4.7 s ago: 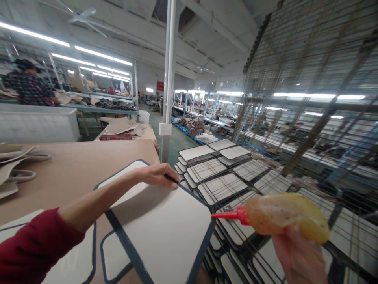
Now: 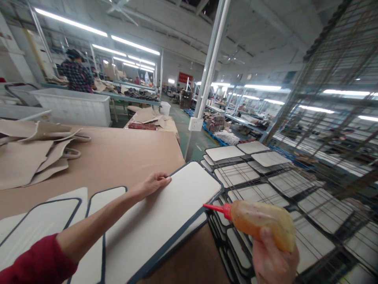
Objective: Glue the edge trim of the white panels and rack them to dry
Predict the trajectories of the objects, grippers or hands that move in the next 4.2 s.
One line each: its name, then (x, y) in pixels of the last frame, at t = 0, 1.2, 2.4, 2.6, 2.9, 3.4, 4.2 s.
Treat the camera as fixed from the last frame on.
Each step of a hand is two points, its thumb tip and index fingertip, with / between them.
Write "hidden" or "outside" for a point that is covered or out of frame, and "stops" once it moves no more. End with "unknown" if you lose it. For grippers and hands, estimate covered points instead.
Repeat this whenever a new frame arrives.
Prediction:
glue squeeze bottle with red nozzle: (259, 221) (247, 224) (238, 229) (237, 230) (235, 232) (234, 233) (240, 236)
white panel with dark trim: (161, 221) (169, 216) (183, 195) (184, 193) (184, 191) (182, 189) (176, 176)
left hand: (174, 179)/(168, 184) (179, 174)/(175, 177) (182, 164)/(181, 167) (183, 163)/(182, 166) (182, 161)/(181, 165) (179, 159)/(179, 163) (168, 156)/(167, 159)
right hand: (262, 223)/(274, 216) (249, 227)/(259, 213) (238, 234)/(250, 217) (236, 234)/(248, 217) (235, 236)/(246, 216) (234, 237)/(246, 218) (234, 239)/(259, 231)

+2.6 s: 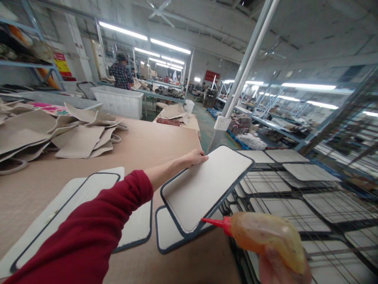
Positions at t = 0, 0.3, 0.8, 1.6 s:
white panel with dark trim: (206, 188) (206, 186) (204, 183) (199, 171)
left hand: (208, 159)/(206, 162) (207, 157)/(206, 161) (204, 155)/(204, 158) (193, 151)/(192, 153)
right hand: (263, 239)/(278, 226) (262, 241)/(275, 225) (260, 242)/(276, 228) (260, 244)/(292, 245)

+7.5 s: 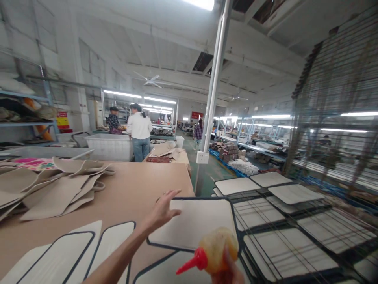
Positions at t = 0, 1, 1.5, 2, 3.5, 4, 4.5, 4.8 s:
glue squeeze bottle with red nozzle: hidden (275, 231) (268, 235) hidden hidden (272, 261) (265, 261) (260, 260)
white panel with dark trim: (195, 224) (159, 244) (154, 243) (149, 242) (155, 242) (159, 245) (161, 250) (163, 248)
left hand: (180, 214)/(181, 196) (165, 221)/(176, 214) unknown

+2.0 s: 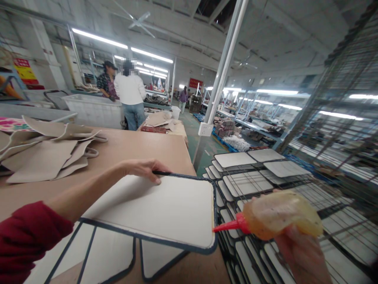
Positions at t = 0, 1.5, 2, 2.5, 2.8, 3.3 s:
glue squeeze bottle with red nozzle: hidden hidden (277, 227) (271, 227) (267, 227) (264, 230)
white panel with dark trim: (157, 210) (161, 208) (165, 211) (167, 215) (170, 213) (173, 213)
left hand: (162, 187)/(176, 183) (168, 186)/(178, 180) (171, 189)/(182, 182) (173, 189)/(182, 183) (175, 189)/(184, 182) (178, 188)/(186, 181)

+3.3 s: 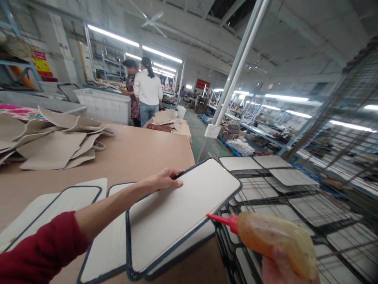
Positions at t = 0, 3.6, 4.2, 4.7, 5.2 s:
glue squeeze bottle with red nozzle: (273, 239) hidden (224, 211) (225, 217) (228, 229)
white panel with dark trim: (178, 213) (191, 199) (191, 198) (191, 197) (193, 194)

